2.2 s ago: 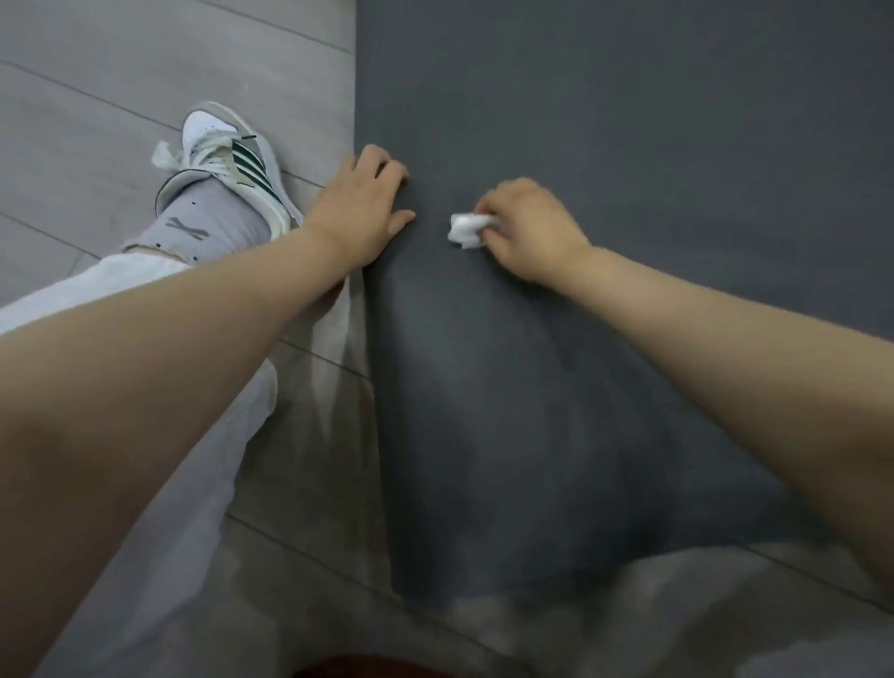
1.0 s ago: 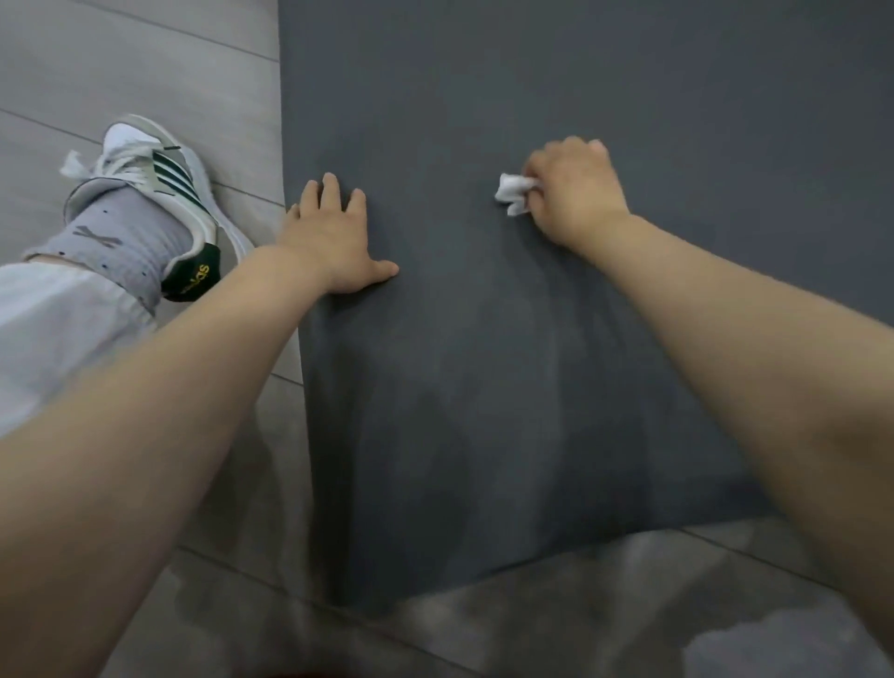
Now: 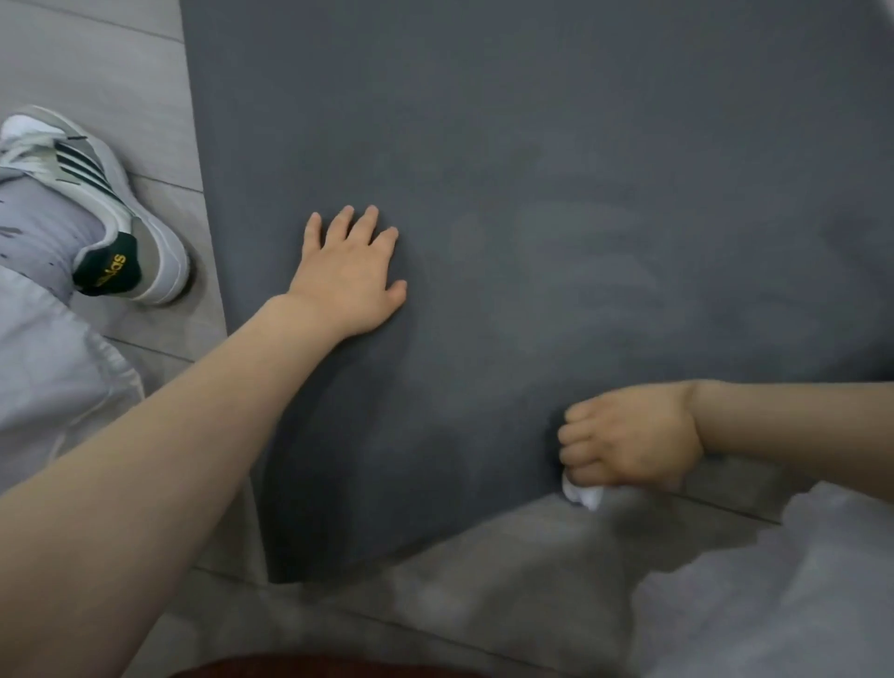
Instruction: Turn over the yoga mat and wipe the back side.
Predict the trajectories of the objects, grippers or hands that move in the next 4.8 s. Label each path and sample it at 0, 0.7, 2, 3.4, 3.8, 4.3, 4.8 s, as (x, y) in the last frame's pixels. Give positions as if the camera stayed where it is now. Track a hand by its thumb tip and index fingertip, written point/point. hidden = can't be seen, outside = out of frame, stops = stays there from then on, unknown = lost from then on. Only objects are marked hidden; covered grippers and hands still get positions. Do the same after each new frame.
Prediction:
dark gray yoga mat: (542, 154) (542, 154) (542, 154) (542, 154) (542, 154) (542, 154) (584, 149)
crumpled white wipe: (583, 491) (622, 511) (605, 345) (645, 423) (597, 416) (527, 438) (530, 358)
left hand: (404, 278)/(390, 225) (500, 343)/(499, 281) (501, 356)/(504, 295) (512, 515)/(515, 389) (448, 483)/(491, 416) (411, 476)/(470, 416) (386, 366)/(473, 327)
right hand: (583, 472)/(592, 468) (629, 493)/(628, 484) (627, 339)/(627, 339) (664, 417)/(655, 410) (615, 418)/(614, 421) (520, 512)/(539, 426) (551, 390)/(545, 358)

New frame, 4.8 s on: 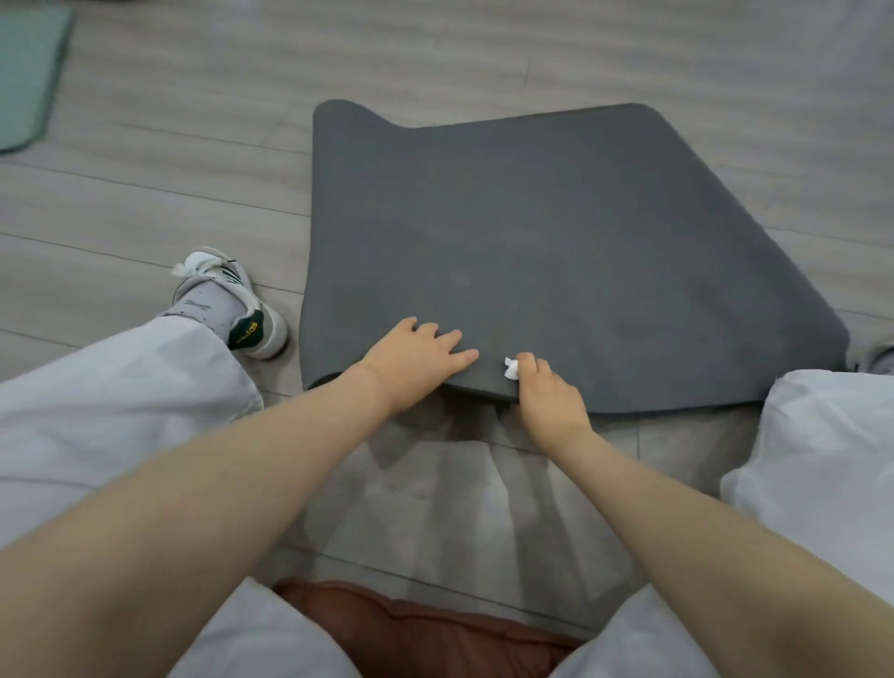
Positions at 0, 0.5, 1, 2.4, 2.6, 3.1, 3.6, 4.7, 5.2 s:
dark gray yoga mat: (538, 259) (473, 272) (426, 291) (407, 286) stops
crumpled white wipe: (513, 368) (343, 330) (344, 395) (669, 315) (492, 296) (673, 335) (561, 328) hidden (587, 370)
left hand: (426, 364)/(476, 341) (236, 297)/(306, 289) (194, 387)/(248, 352) (410, 338)/(414, 309) (411, 335)/(414, 304) (412, 338)/(405, 306) (396, 352)/(396, 318) (392, 357)/(397, 323) (382, 360)/(398, 325)
right hand: (527, 386)/(522, 368) (346, 363)/(359, 332) (315, 415)/(356, 403) (670, 320)/(679, 324) (496, 301)/(496, 306) (675, 336)/(681, 350) (570, 336)/(573, 338) (407, 371)/(408, 370) (590, 382)/(600, 386)

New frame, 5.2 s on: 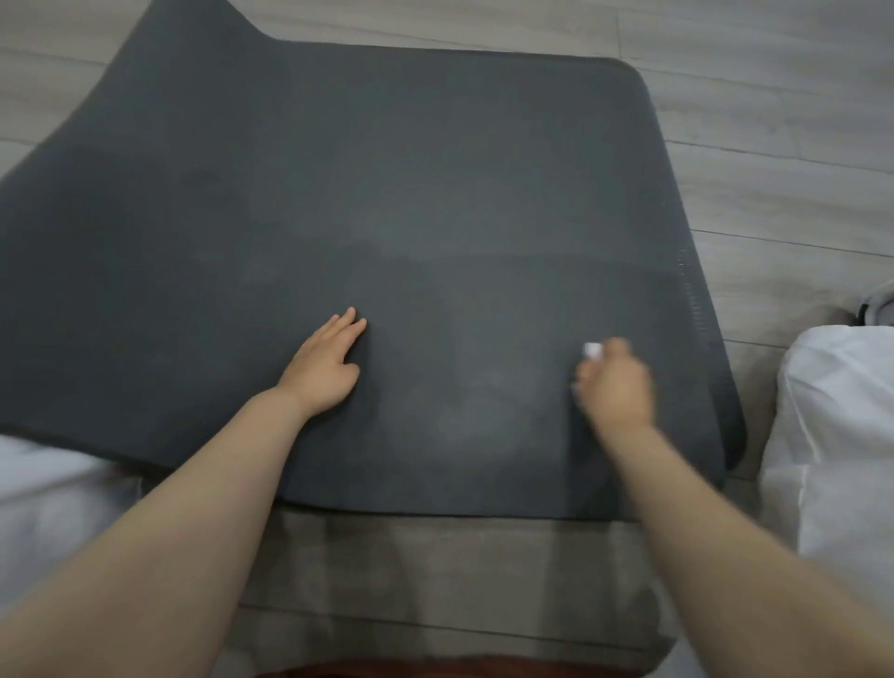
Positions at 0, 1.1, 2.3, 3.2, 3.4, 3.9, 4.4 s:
crumpled white wipe: (592, 351) (620, 411) (462, 424) (715, 460) (451, 430) (716, 478) (412, 486)
left hand: (343, 359)/(358, 311) (363, 353)/(357, 324) (359, 356)/(359, 330) (362, 361)/(362, 335) (362, 365)/(361, 335) (367, 372)/(365, 341) (364, 412)/(371, 371)
right hand: (597, 365)/(608, 369) (622, 424)/(632, 432) (475, 443)/(480, 443) (718, 466)/(730, 480) (458, 441)/(462, 450) (732, 491)/(745, 504) (431, 500)/(432, 502)

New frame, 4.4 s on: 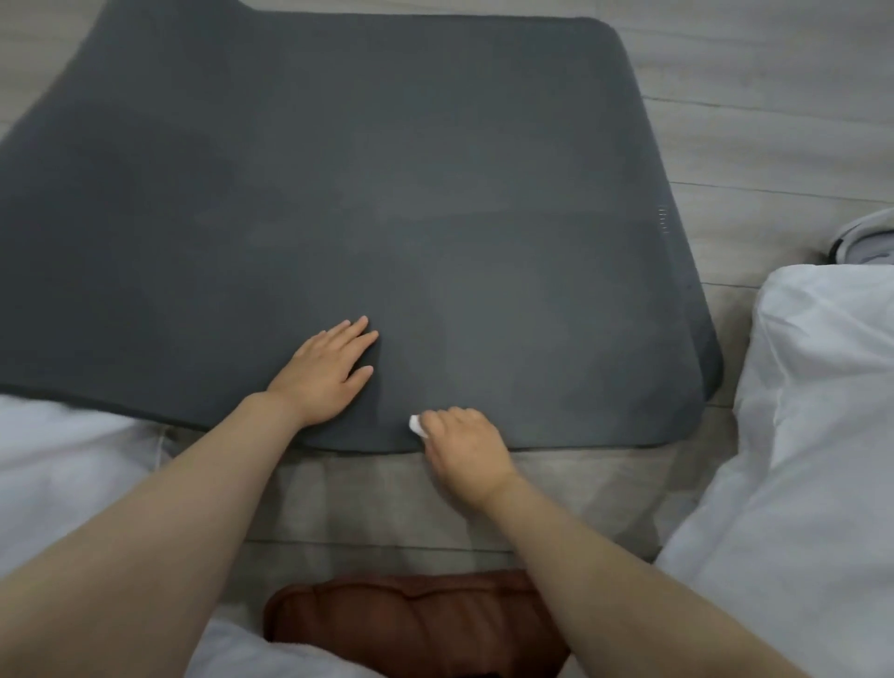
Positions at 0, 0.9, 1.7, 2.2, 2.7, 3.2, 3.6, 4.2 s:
crumpled white wipe: (418, 425) (384, 452) (420, 370) (439, 326) (493, 191) (522, 206) (539, 251) (567, 324)
left hand: (368, 361)/(372, 325) (343, 326)/(338, 292) (373, 279)/(366, 252) (375, 282)/(367, 254) (373, 282)/(366, 249) (376, 282)/(364, 250) (467, 289)/(460, 259) (484, 295)/(478, 267)
right hand: (435, 436)/(437, 438) (391, 443)/(396, 441) (470, 440)/(474, 436) (444, 317)/(447, 315) (491, 189)/(505, 188) (524, 208)/(531, 204) (602, 467)/(595, 458) (581, 324)/(576, 321)

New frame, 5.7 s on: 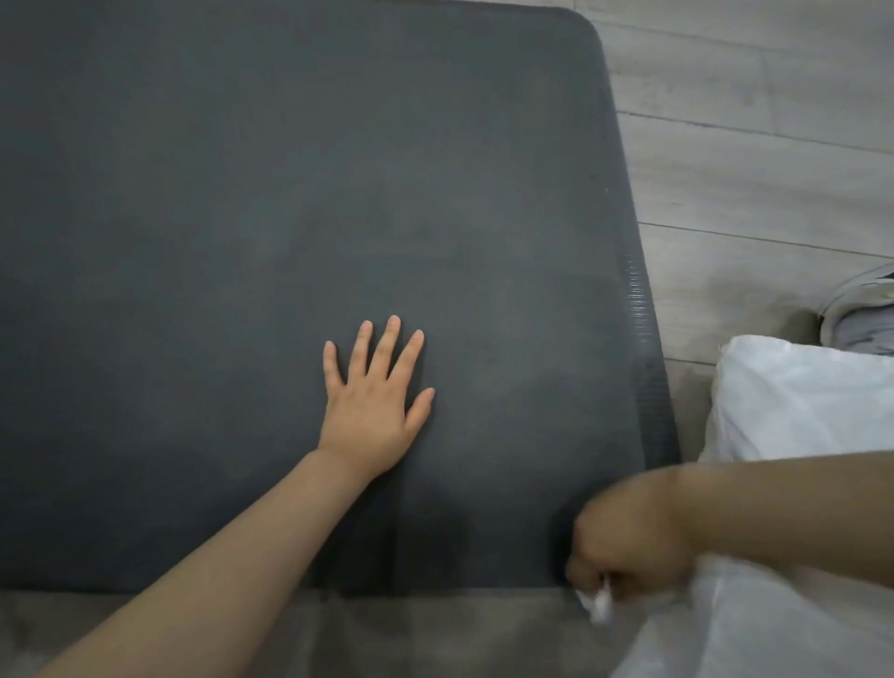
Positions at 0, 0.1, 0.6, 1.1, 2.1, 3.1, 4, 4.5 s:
dark gray yoga mat: (286, 266) (286, 266) (286, 266) (286, 266) (286, 266) (273, 261) (277, 243) (275, 245)
crumpled white wipe: (596, 601) (582, 562) (562, 345) (591, 285) (610, 592) (598, 389) (627, 355) (635, 373)
left hand: (429, 387)/(415, 332) (428, 386)/(416, 329) (428, 389)/(413, 335) (438, 379)/(416, 323) (408, 550)/(408, 434) (379, 560)/(426, 500) (431, 524)/(443, 453) (418, 546)/(423, 500)
right hand: (602, 572)/(591, 573) (595, 564)/(592, 551) (579, 355)/(576, 348) (602, 291)/(599, 280) (582, 556)/(604, 560) (612, 373)/(615, 372) (641, 323)/(642, 344) (644, 343)/(646, 360)

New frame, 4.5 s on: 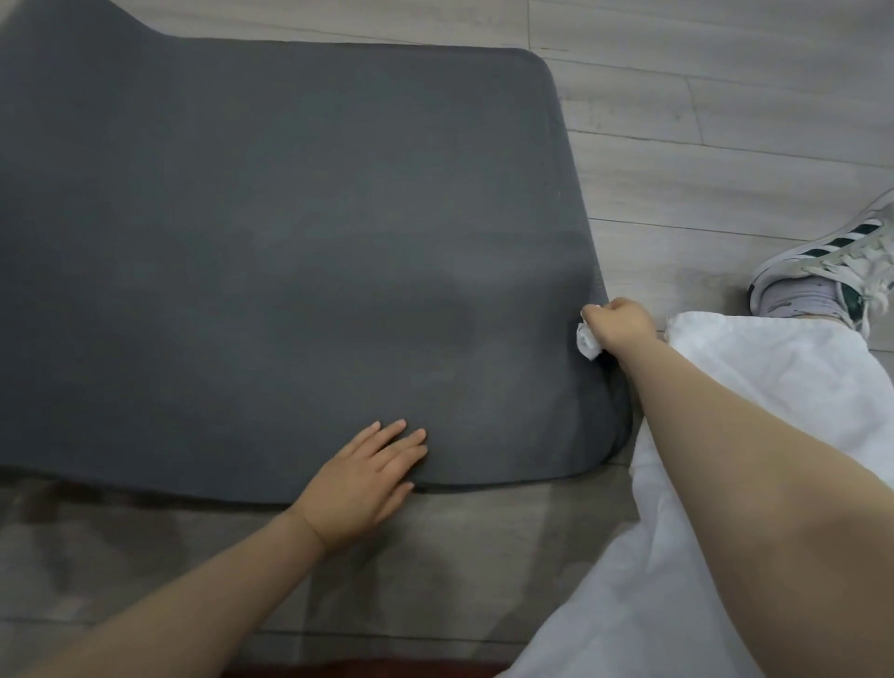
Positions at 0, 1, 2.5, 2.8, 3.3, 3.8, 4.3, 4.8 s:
dark gray yoga mat: (279, 252) (288, 254) (403, 171) (402, 175) (393, 184) (362, 182) (356, 184) (344, 199)
crumpled white wipe: (588, 335) (611, 292) (552, 305) (573, 298) (561, 362) (593, 354) (588, 385) (588, 396)
left hand: (411, 481)/(415, 448) (317, 494)/(377, 407) (418, 406)/(389, 325) (380, 392)/(390, 324) (258, 438)/(308, 372) (303, 441)/(301, 361) (351, 398)/(399, 345) (232, 414)/(285, 364)
right hand: (593, 310)/(596, 325) (588, 280)/(623, 278) (546, 309)/(568, 281) (583, 277)/(588, 277) (552, 333)/(553, 338) (622, 306)/(602, 340) (599, 346)/(611, 364) (561, 358)/(574, 405)

